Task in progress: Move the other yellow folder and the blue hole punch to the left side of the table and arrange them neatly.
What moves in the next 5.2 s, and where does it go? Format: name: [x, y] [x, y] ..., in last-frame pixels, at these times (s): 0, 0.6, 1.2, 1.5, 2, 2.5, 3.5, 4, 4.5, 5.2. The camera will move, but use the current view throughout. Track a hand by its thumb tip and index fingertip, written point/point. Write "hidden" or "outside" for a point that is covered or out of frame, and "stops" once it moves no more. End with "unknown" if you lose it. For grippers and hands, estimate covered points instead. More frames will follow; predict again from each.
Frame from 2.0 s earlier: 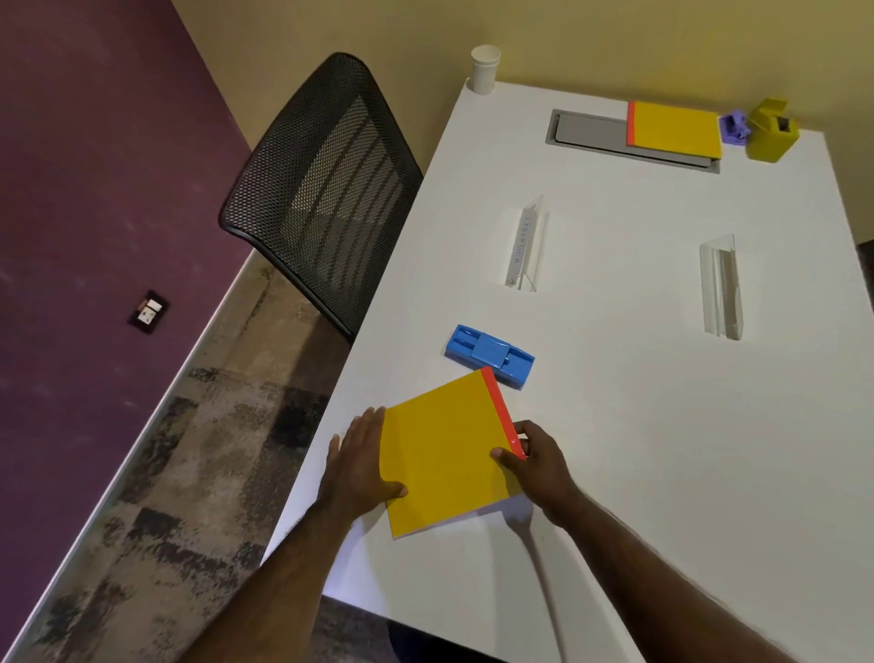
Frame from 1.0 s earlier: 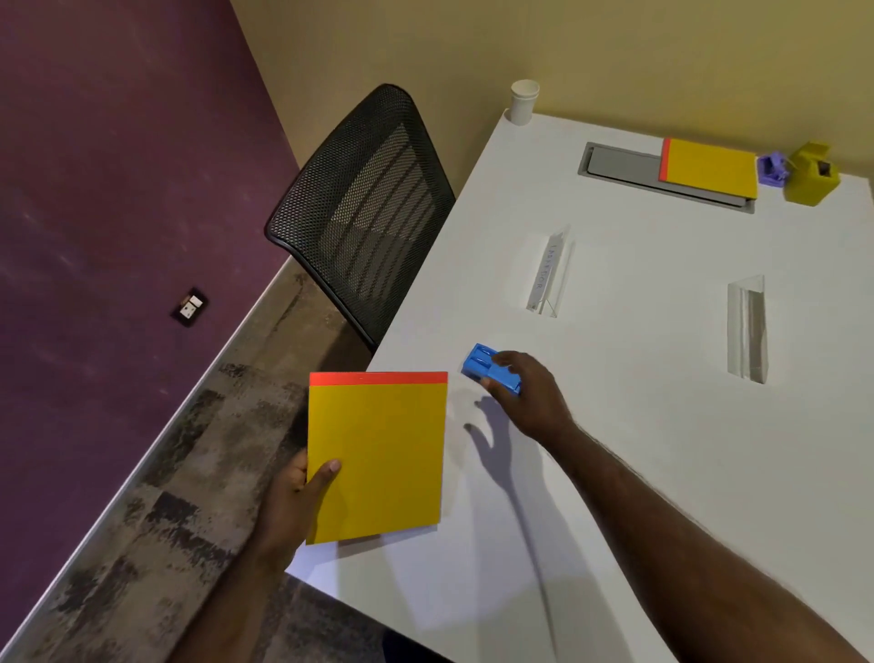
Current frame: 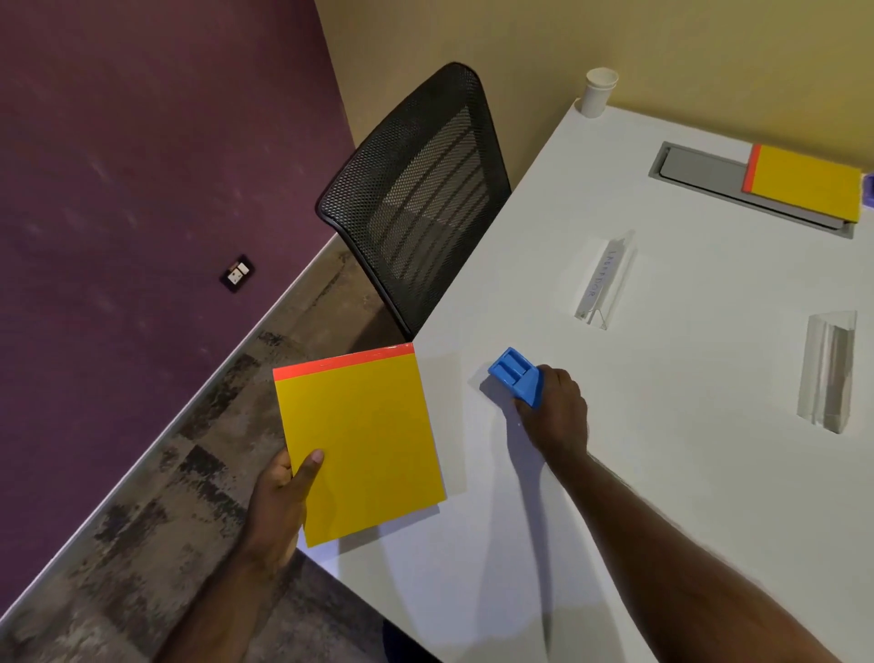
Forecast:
yellow folder with red spine: [361, 443] [135, 521] outside outside [44, 301] [145, 162] [334, 8] outside outside [680, 43]
blue hole punch: [522, 379] [315, 433] [60, 461] [65, 397] [173, 255] [245, 150] outside outside [588, 22] [645, 93]
left hand: [314, 459]/[322, 431] [56, 560]/[68, 530] outside outside outside [102, 146]/[113, 135] outside outside outside [691, 9]/[693, 23]
right hand: [514, 397]/[534, 380] [303, 467]/[326, 426] [45, 498]/[76, 447] [50, 426]/[82, 379] [159, 276]/[190, 250] [228, 161]/[257, 142] outside outside [563, 20]/[595, 11] [623, 87]/[651, 87]

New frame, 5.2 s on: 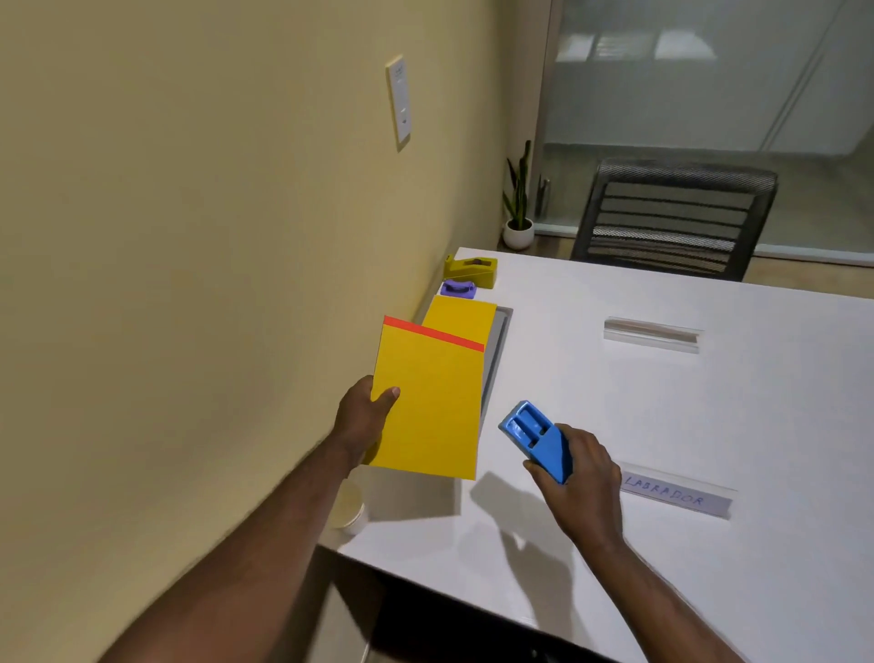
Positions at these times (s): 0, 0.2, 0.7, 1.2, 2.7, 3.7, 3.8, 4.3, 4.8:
blue hole punch: [538, 440] [532, 435] [510, 431] [500, 432] [444, 468] [400, 474] [397, 470] [389, 467] [391, 461]
left hand: [394, 385]/[389, 384] [399, 381]/[391, 379] [407, 381]/[391, 376] [398, 391]/[390, 383] [424, 468]/[425, 463] [418, 573]/[417, 520] [419, 575]/[417, 522] stops
right hand: [528, 467]/[554, 432] [521, 458]/[546, 426] [495, 452]/[521, 420] [487, 452]/[509, 422] [445, 493]/[463, 448] [408, 496]/[421, 468] [404, 493]/[418, 466] [399, 486]/[410, 456] [389, 473]/[412, 446]

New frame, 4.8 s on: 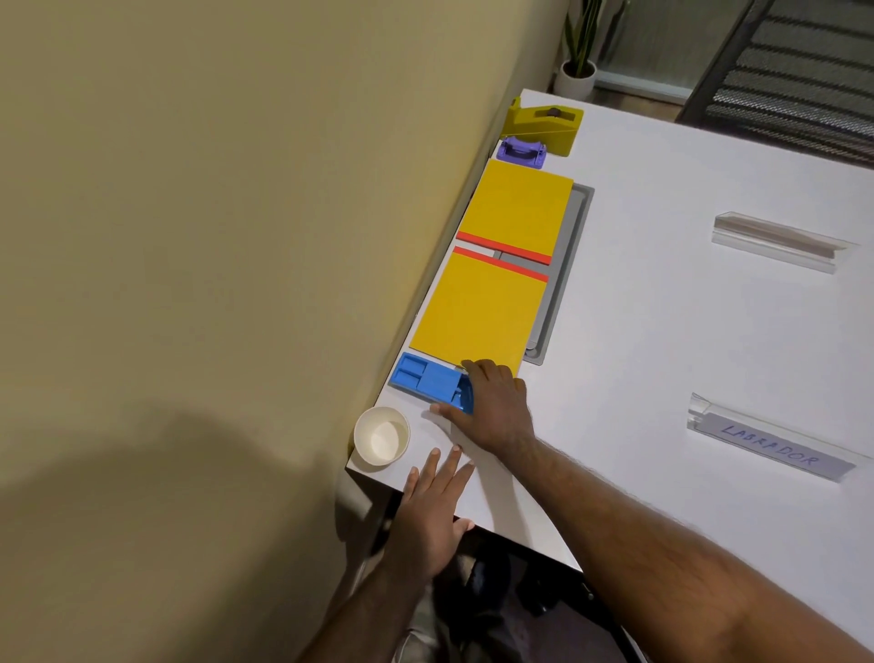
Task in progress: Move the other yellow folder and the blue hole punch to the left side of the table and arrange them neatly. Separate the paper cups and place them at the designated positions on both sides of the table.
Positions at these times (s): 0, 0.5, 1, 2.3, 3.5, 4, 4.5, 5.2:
white paper cup: [381, 436] [381, 436] [381, 436] [376, 440] [487, 487] outside outside hidden
white paper cup: [382, 442] [382, 442] [382, 442] [377, 445] [484, 492] outside outside hidden
left hand: [474, 515]/[468, 454] [477, 514]/[472, 451] [481, 513]/[471, 452] [408, 500]/[354, 467] [437, 552]/[395, 478] outside/[628, 587] outside unknown
right hand: [437, 400]/[463, 366] [503, 377]/[524, 344] [502, 379]/[511, 364] [354, 492]/[374, 402] [449, 533]/[498, 432] outside/[739, 629] unknown

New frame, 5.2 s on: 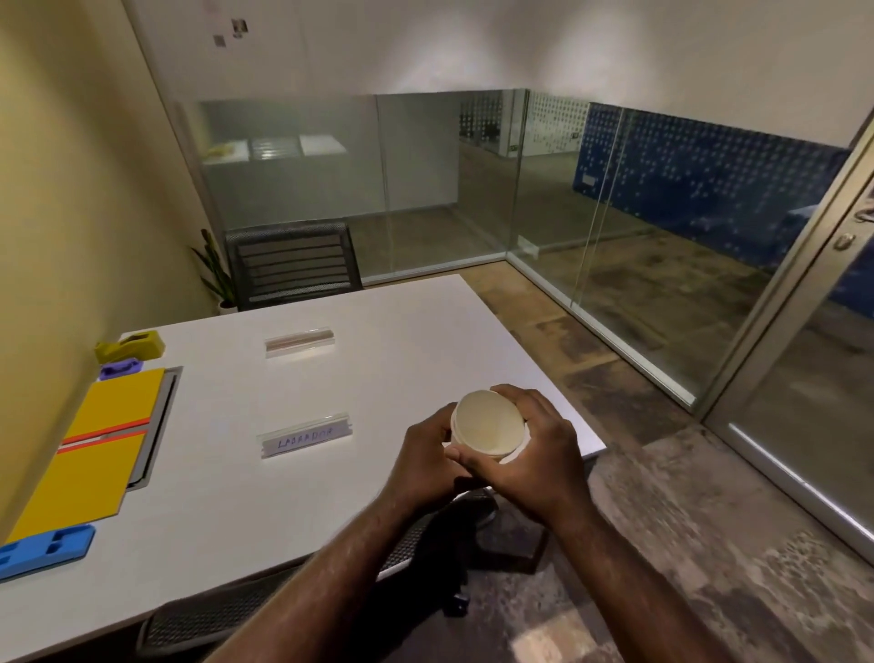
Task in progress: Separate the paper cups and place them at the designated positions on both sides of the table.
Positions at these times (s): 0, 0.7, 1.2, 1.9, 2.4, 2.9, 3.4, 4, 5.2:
white paper cup: [488, 424] [463, 343] [420, 344] [378, 397] [370, 406] stops
white paper cup: [486, 433] [438, 378] [356, 386] [352, 393] [350, 409] [355, 400] [389, 376] [496, 368] [730, 306]
left hand: [495, 471]/[489, 418] [466, 397]/[438, 362] [390, 400]/[355, 371] [389, 393]/[345, 394] [390, 412]/[348, 405] [395, 404]/[352, 397] [426, 383]/[384, 364] [527, 389]/[495, 353] [753, 327]/[723, 291]
right hand: [446, 450]/[487, 387] [440, 350]/[457, 319] [407, 345]/[417, 324] [377, 405]/[375, 378] [368, 416]/[369, 389] [375, 415]/[370, 379] [413, 374]/[410, 359] [527, 349]/[514, 345] [745, 295]/[717, 311]

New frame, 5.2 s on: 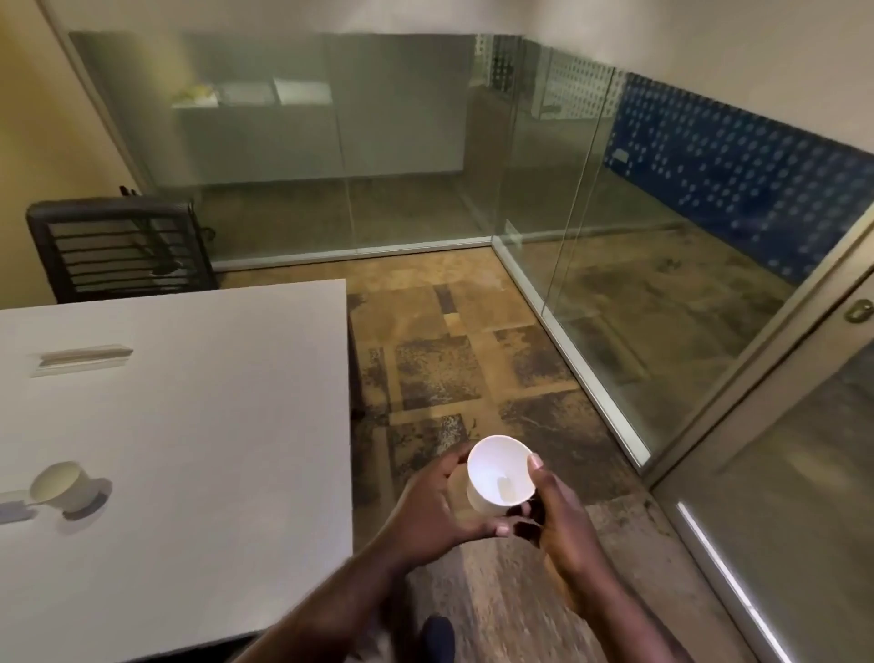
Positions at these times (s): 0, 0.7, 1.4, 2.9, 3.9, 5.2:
white paper cup: [500, 474] [465, 300] [442, 208] [294, 157] [200, 209] [145, 314]
left hand: [515, 534]/[493, 445] [476, 322]/[456, 286] [455, 220]/[432, 201] [305, 166]/[282, 161] [228, 228]/[213, 243] [259, 303]/[262, 324]
right hand: [524, 463]/[498, 466] [480, 295]/[467, 311] [449, 202]/[439, 217] [293, 149]/[283, 159] [210, 216]/[174, 221] [167, 321]/[128, 333]

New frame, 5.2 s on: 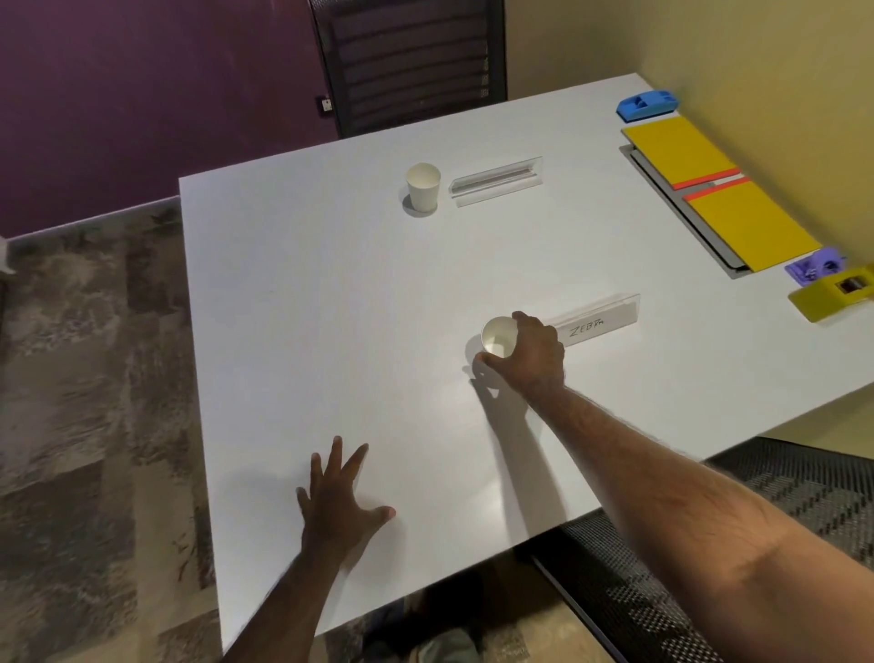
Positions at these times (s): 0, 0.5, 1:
left hand: [396, 504]/[362, 442] [395, 506]/[363, 443] [355, 508]/[331, 446]
right hand: [477, 358]/[513, 324] [474, 355]/[514, 317] [378, 408]/[422, 361]

